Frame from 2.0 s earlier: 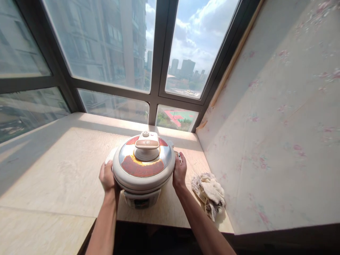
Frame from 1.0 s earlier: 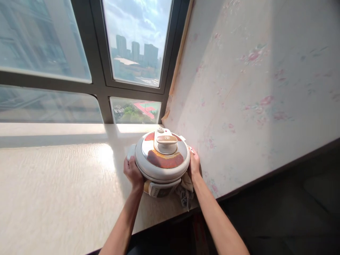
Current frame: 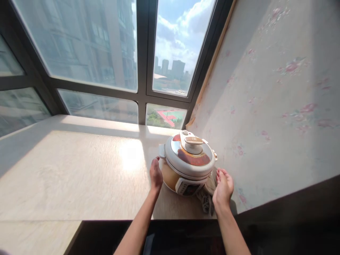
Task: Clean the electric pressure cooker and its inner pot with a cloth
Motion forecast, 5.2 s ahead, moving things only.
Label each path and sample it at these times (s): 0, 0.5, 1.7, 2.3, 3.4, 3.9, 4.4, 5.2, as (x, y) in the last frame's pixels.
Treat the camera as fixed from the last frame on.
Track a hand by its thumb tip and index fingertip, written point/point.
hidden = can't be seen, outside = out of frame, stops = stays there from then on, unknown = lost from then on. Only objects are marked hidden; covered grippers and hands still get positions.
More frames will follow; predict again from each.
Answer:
electric pressure cooker body: (185, 178) (185, 178) (185, 178) (185, 178) (185, 178) (185, 178) (185, 178) (173, 178)
white and maroon cooker lid: (190, 152) (190, 152) (190, 152) (190, 152) (190, 152) (190, 152) (190, 152) (175, 151)
left hand: (155, 160)/(160, 160) (143, 184)/(146, 183) (142, 184)/(144, 183) (142, 184)/(144, 183) (142, 184)/(144, 183) (143, 183)/(143, 182) (157, 157)/(161, 161) (146, 152)/(146, 158)
right hand: (218, 171)/(219, 171) (153, 188)/(152, 189) (154, 192)/(151, 193) (154, 193)/(150, 193) (154, 193)/(151, 193) (159, 192)/(157, 193) (220, 173)/(219, 168) (202, 159)/(204, 158)

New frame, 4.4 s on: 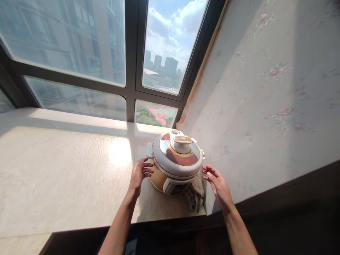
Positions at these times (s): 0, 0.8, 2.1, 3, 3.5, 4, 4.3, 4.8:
electric pressure cooker body: (173, 178) (160, 179) outside outside stops
white and maroon cooker lid: (179, 151) (164, 151) outside outside stops
left hand: (144, 157)/(148, 161) (132, 151)/(132, 158) outside (144, 188)/(147, 187) (143, 195)/(147, 194) (143, 195)/(147, 195) (143, 194)/(147, 194) (142, 192)/(145, 192)
right hand: (207, 172)/(206, 168) (190, 159)/(192, 158) (14, 183)/(39, 158) (183, 180)/(181, 175) (169, 188)/(164, 185) (160, 192)/(157, 192) stops

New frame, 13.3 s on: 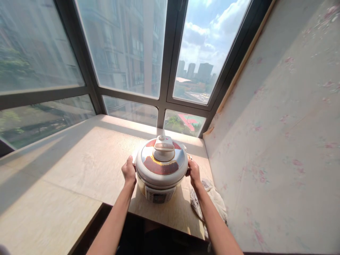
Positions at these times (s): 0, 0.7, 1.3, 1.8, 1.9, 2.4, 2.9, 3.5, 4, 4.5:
left hand: (131, 156)/(133, 164) (132, 156)/(133, 166) (132, 156)/(133, 166) (132, 156)/(133, 168) (132, 156)/(133, 168) (132, 157)/(132, 167) (132, 158)/(132, 165) (133, 156)/(132, 164) (134, 154)/(133, 160) (141, 146)/(140, 147)
right hand: (188, 159)/(188, 165) (188, 161)/(188, 166) (188, 161)/(189, 166) (189, 160)/(189, 167) (189, 160)/(189, 167) (189, 151)/(192, 148) (152, 151)/(156, 145) (153, 147)/(159, 147) (152, 145)/(160, 145) (154, 148)/(160, 146)

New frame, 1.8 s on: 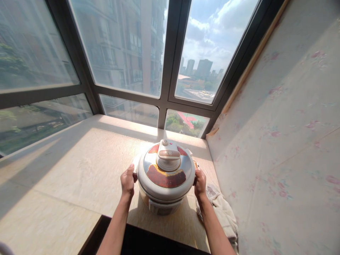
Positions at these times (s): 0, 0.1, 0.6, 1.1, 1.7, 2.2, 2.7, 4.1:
left hand: (133, 164)/(134, 177) (133, 164)/(134, 177) (133, 164)/(133, 176) (133, 165)/(133, 173) (134, 164)/(134, 172) (135, 161)/(134, 168) (142, 152)/(141, 151) (141, 151)/(142, 158)
right hand: (196, 167)/(196, 174) (196, 167)/(195, 174) (196, 158)/(199, 154) (156, 159)/(159, 151) (156, 154)/(163, 153) (155, 152)/(163, 152) (157, 156)/(164, 152) (160, 156)/(165, 149)

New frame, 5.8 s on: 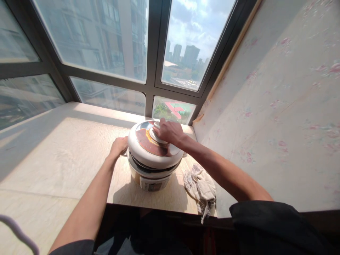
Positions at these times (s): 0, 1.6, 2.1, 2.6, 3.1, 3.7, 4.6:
white and maroon cooker lid: (157, 140) (180, 134) (181, 137) (182, 137) (185, 140) stops
black-lined inner pot: (153, 168) (153, 168) (153, 168) (153, 168) (153, 168) (158, 150) (159, 137)
left hand: (129, 138)/(129, 146) (131, 136)/(129, 146) (130, 137)/(129, 145) (131, 137)/(130, 145) (128, 135)/(127, 144) (133, 143)/(130, 145) (132, 129)/(129, 129)
right hand: (153, 127)/(161, 125) (179, 130)/(183, 129) (179, 134)/(183, 132) (179, 135)/(183, 134) (179, 127)/(179, 131) (174, 143)/(175, 144) (181, 122)/(183, 121)

